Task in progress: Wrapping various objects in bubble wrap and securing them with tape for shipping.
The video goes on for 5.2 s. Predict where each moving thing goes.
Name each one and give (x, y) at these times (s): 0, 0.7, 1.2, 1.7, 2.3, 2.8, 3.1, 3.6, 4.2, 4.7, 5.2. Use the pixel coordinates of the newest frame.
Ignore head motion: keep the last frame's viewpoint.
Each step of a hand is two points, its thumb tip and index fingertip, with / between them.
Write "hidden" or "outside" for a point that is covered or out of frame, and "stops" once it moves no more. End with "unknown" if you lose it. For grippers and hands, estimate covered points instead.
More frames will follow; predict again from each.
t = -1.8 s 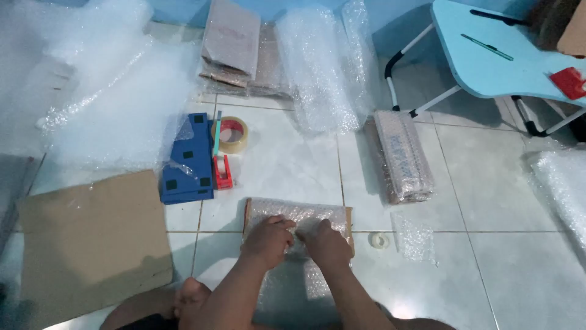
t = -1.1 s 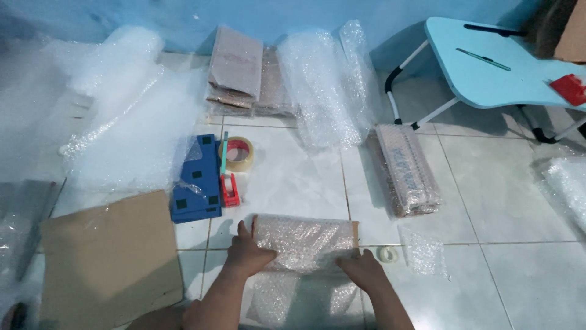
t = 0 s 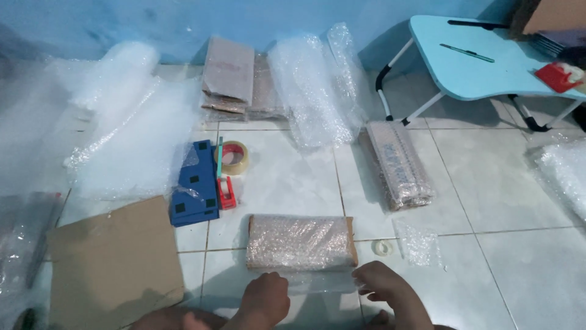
bubble-wrapped cardboard package: (300, 243) (302, 241) (302, 236) (297, 248) (293, 248) (294, 251) (291, 255) (292, 249) (297, 256) (291, 285) (293, 278)
left hand: (277, 296)/(278, 295) (272, 252)/(273, 249) (262, 237)/(262, 236) (256, 254)/(246, 246) (255, 256)/(246, 241) (254, 252)/(241, 236) (253, 250)/(235, 247) (253, 243)/(236, 231) (259, 255)/(244, 237) (240, 288)/(235, 279) (244, 271)/(228, 251)
right hand: (356, 274)/(353, 280) (362, 258)/(362, 263) (352, 249)/(354, 249) (349, 242)/(349, 245) (331, 240)/(348, 251) (331, 242)/(346, 244) (329, 244)/(341, 250) (332, 236)/(337, 239) (338, 241)/(343, 247) (324, 277)/(341, 267) (334, 251)/(351, 247)

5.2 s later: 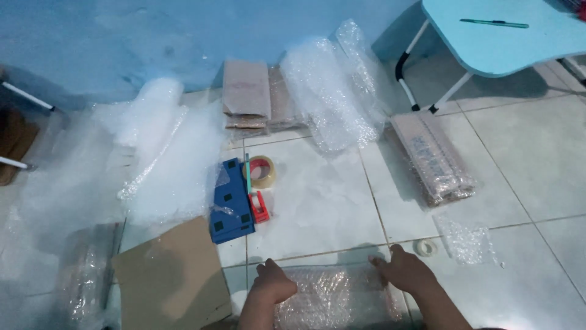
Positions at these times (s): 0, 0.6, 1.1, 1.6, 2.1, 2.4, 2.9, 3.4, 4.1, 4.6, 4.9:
bubble-wrapped cardboard package: (331, 295) (308, 275) (308, 275) (308, 275) (308, 275) (308, 275) (308, 275) (337, 300) (341, 292) stops
small red tape dispenser: (259, 207) (254, 207) (284, 217) (291, 217) stops
left hand: (285, 288)/(268, 268) (256, 227)/(255, 216) (282, 241)/(286, 234) (293, 238)/(292, 234) (291, 239)/(290, 233) (296, 240)/(294, 236) (289, 241)/(279, 230) (338, 305)/(334, 276) (335, 297)/(334, 271) stops
right hand: (374, 261)/(393, 254) (265, 217)/(268, 218) (290, 225)/(291, 234) (301, 233)/(299, 241) (304, 237)/(302, 236) (304, 238)/(302, 239) (331, 230)/(333, 229) (371, 277)/(368, 280) (373, 291)/(376, 280) (376, 293)/(380, 282) (378, 294)/(383, 284)

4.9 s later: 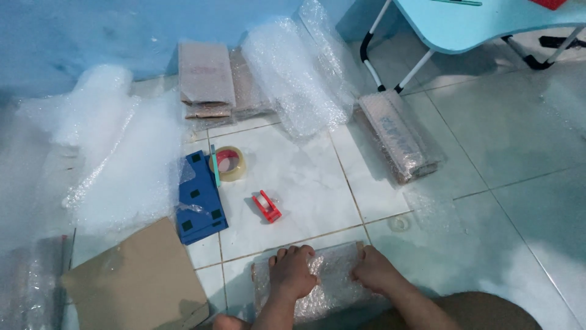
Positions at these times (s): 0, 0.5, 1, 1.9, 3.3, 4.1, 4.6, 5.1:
bubble-wrapped cardboard package: (323, 281) (321, 283) (325, 286) (323, 284) (307, 292) stops
left hand: (314, 282)/(311, 257) (313, 283)/(309, 259) (316, 283)/(313, 259) (320, 282)/(315, 257) (270, 232)/(270, 232) (273, 230)/(272, 228) (278, 257)/(265, 242) (271, 287)/(274, 276)
right hand: (355, 276)/(358, 265) (358, 278)/(354, 273) (360, 279)/(363, 276) (355, 269)/(370, 265) (275, 225)/(277, 229) (278, 227)/(282, 231) (293, 246)/(293, 244) (285, 287)/(278, 278)

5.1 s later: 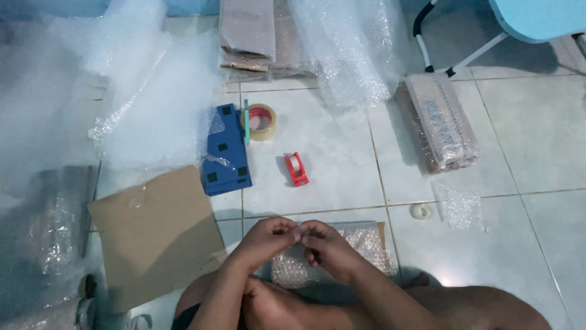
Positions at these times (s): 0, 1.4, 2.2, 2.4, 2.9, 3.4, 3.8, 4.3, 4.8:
left hand: (294, 238)/(296, 229) (286, 220)/(289, 219) (291, 240)/(296, 232) (287, 244)/(293, 233) (269, 247)/(266, 227) stops
right hand: (305, 241)/(299, 232) (298, 239)/(299, 243) (299, 235)/(296, 216) (297, 236)/(294, 218) (293, 245)/(291, 221) (293, 243)/(293, 219) (291, 244)/(293, 222) (292, 239)/(298, 215) (290, 240)/(298, 216)

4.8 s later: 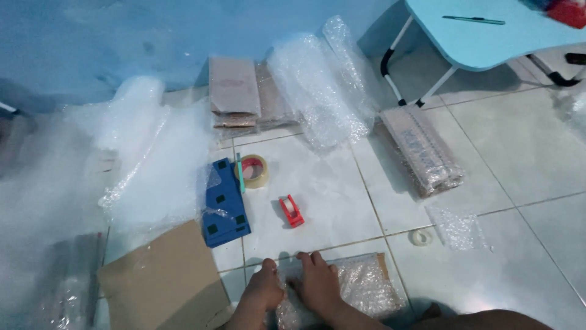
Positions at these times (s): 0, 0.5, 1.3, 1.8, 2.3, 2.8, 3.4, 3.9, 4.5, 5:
bubble-wrapped cardboard package: (337, 291) (324, 283) (325, 274) (321, 266) (325, 267) (323, 199) (278, 106) (274, 103) (270, 84) (273, 80)
left hand: (280, 294)/(274, 271) (272, 295)/(267, 275) (275, 275)/(274, 255) (281, 268)/(267, 252) (281, 268)/(265, 245) (244, 239)/(249, 233) (258, 210)/(260, 207) (267, 125)/(258, 127) (267, 114)/(252, 111) (271, 136)/(262, 132)
right hand: (294, 283)/(299, 256) (368, 273)/(375, 284) (360, 254)/(367, 259) (360, 245)/(367, 256) (367, 238)/(379, 223) (365, 199)/(358, 202) (300, 120)/(293, 125) (296, 112)/(292, 119) (290, 98)/(289, 101) (293, 124)/(301, 116)

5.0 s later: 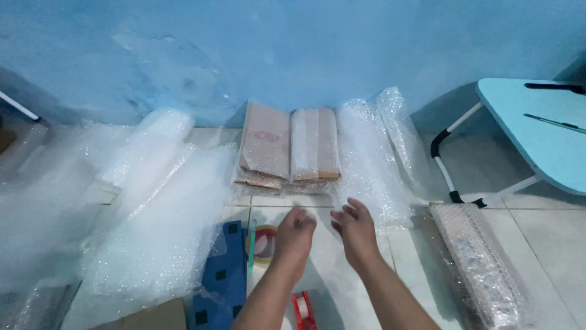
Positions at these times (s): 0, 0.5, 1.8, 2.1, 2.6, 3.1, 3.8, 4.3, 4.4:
left hand: (309, 223)/(297, 210) outside outside outside outside outside (188, 308)/(191, 300) (197, 312)/(203, 290) (196, 312)/(200, 291)
right hand: (338, 214)/(348, 201) outside outside outside outside outside (221, 310)/(216, 295) (211, 309)/(210, 295) (216, 308)/(214, 306)

